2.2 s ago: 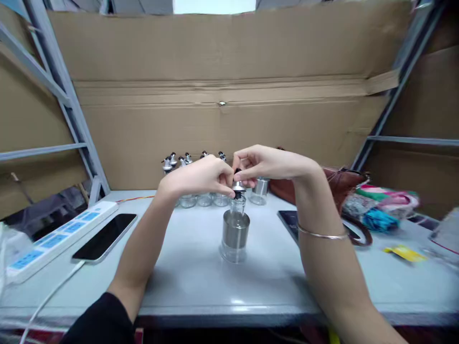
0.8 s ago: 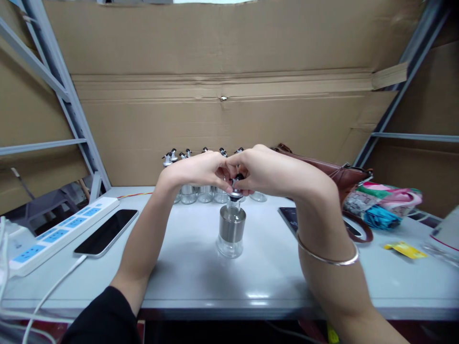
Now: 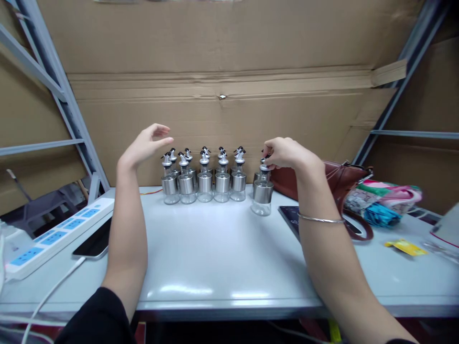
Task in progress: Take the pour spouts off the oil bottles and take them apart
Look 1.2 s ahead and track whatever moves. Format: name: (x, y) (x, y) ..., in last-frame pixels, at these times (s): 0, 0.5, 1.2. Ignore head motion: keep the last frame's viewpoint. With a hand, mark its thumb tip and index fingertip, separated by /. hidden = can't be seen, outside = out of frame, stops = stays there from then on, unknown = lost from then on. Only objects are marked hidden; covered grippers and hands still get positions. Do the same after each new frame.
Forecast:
glass oil bottle with steel sleeve and pour spout: (263, 191) (260, 187) (255, 179)
left hand: (173, 140)/(170, 132) (180, 177)/(178, 168) (181, 178)/(180, 171)
right hand: (269, 167)/(264, 161) (252, 163)/(260, 169) (252, 154)/(251, 160)

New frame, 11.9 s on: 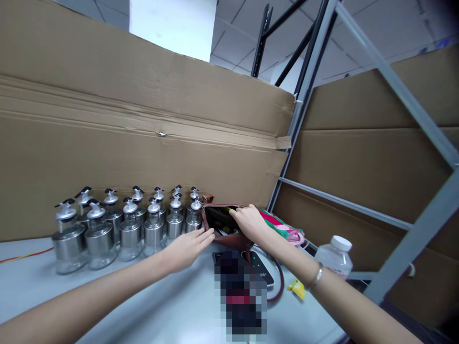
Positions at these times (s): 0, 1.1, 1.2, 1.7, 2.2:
brown leather handbag: (227, 232) (239, 224) (237, 223) (229, 230) (229, 230)
green and white box holding a small glass bottle: hidden (244, 198) (252, 188) (212, 242) outside
left hand: (192, 246)/(213, 238) (214, 243)/(226, 219) (217, 240)/(222, 211) outside outside
right hand: (236, 218)/(233, 219) (255, 191)/(251, 193) (262, 183)/(258, 184) (165, 319)/outside (138, 330)/outside

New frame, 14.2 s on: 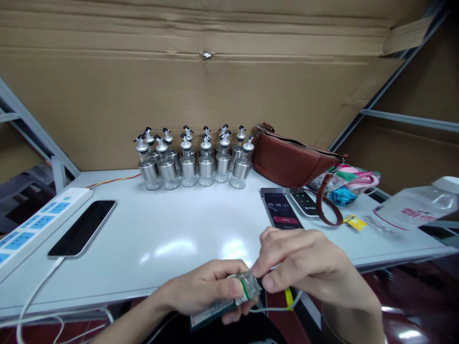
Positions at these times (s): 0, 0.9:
green and white box holding a small glass bottle: (224, 302) (222, 266)
small black bottle cap: (263, 282) (248, 244)
left hand: (246, 283)/(249, 295) (239, 253)/(238, 267)
right hand: (272, 285)/(267, 290) (253, 253)/(250, 246)

